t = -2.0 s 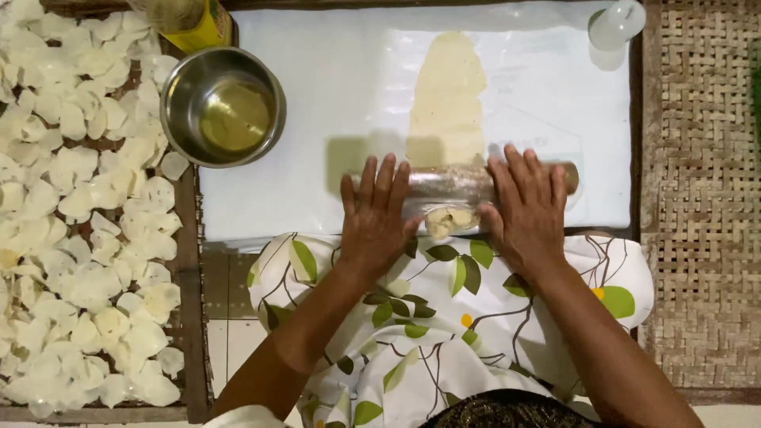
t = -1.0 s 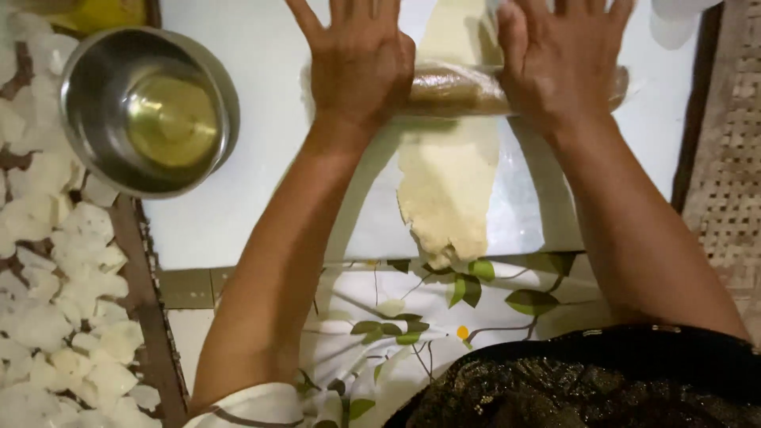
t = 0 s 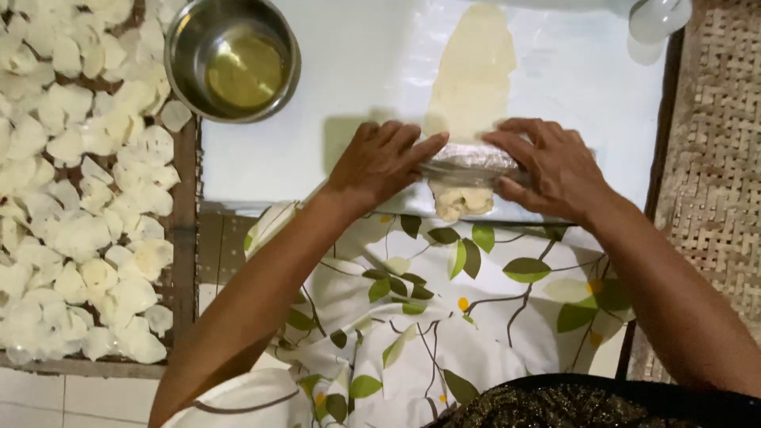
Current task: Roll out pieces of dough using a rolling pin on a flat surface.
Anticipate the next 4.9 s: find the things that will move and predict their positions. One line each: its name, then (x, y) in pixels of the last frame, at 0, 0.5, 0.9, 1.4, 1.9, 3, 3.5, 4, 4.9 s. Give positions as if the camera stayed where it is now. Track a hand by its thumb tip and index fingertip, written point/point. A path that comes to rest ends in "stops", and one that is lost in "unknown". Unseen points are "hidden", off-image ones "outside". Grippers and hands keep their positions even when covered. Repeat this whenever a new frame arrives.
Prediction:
plastic-wrapped wooden rolling pin: (464, 162) (481, 168) (486, 183) (491, 181) (492, 179) (489, 177) (484, 189) (489, 130) (484, 170)
left hand: (420, 172)/(443, 130) (449, 100)/(444, 47) (439, 132)/(444, 74) (434, 138)/(444, 80) (436, 142)/(445, 83) (426, 153)/(448, 91) (429, 140)/(445, 101) (451, 151)/(479, 100) (448, 178)/(434, 146)
right hand: (497, 181)/(487, 137) (494, 123)/(497, 82) (494, 141)/(493, 105) (491, 144)/(492, 106) (492, 144)/(495, 105) (494, 150)/(495, 105) (486, 199)/(483, 155) (544, 186)/(520, 114) (503, 175)/(511, 150)

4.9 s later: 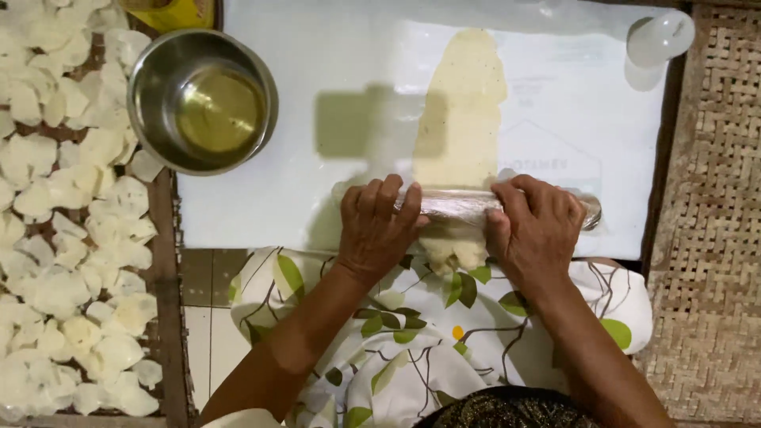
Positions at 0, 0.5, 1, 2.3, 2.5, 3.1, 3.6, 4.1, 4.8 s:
plastic-wrapped wooden rolling pin: (468, 208) (473, 192) (488, 178) (487, 170) (490, 161) (508, 140) (503, 181) (498, 196) (519, 179)
left hand: (432, 217)/(417, 184) (418, 168)/(407, 165) (427, 123)/(423, 106) (428, 130)/(417, 121) (411, 120)/(414, 116) (423, 47)/(447, 29) (450, 135)/(443, 87) (427, 192)/(453, 165) (440, 173)/(484, 135)
right hand: (487, 214)/(495, 184) (519, 156)/(518, 181) (537, 113)/(537, 111) (526, 139)/(524, 99) (535, 109)/(542, 60) (565, 44)/outside (524, 148)/(550, 85) (523, 222)/(516, 178) (576, 249)/(563, 171)

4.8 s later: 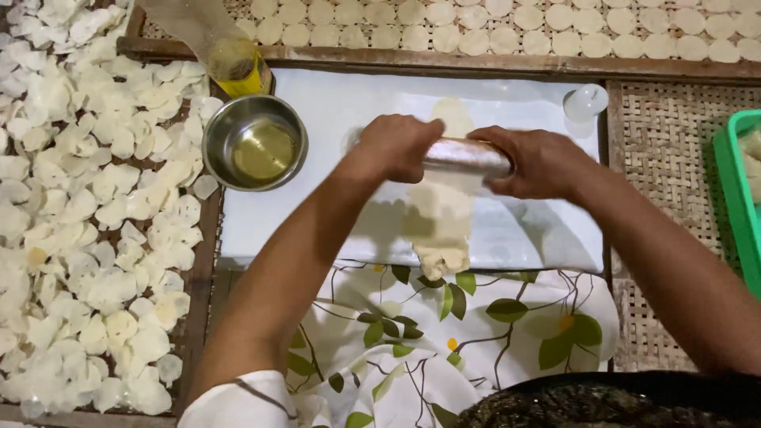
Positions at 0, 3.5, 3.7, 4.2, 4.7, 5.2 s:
plastic-wrapped wooden rolling pin: (454, 155) (443, 102) (442, 101) (439, 194) (438, 191) (446, 155)
right hand: (495, 187)/(474, 142) (465, 121)/(465, 96) (472, 132)/(458, 82) (464, 215)/(462, 182) (465, 175)/(459, 162) (475, 123)/(468, 118)

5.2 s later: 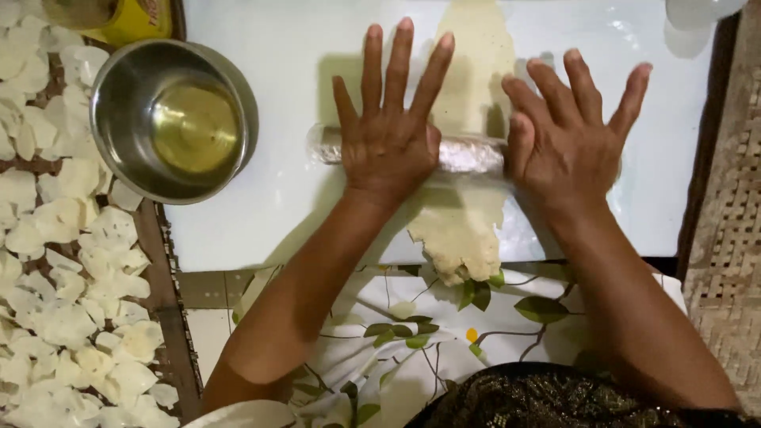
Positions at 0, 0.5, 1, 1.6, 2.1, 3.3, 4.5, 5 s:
plastic-wrapped wooden rolling pin: (466, 153) (473, 162) (479, 208) (474, 110) (479, 69) (504, 74) outside outside
left hand: (410, 120)/(446, 43) (440, 124)/(423, 74) (428, 223)/(430, 178) (400, 74)/outside outside (457, 50)/outside outside outside
right hand: (520, 108)/(508, 79) (499, 137)/(510, 85) (526, 236)/(534, 187) (529, 77)/(525, 40) outside (555, 38)/outside outside outside

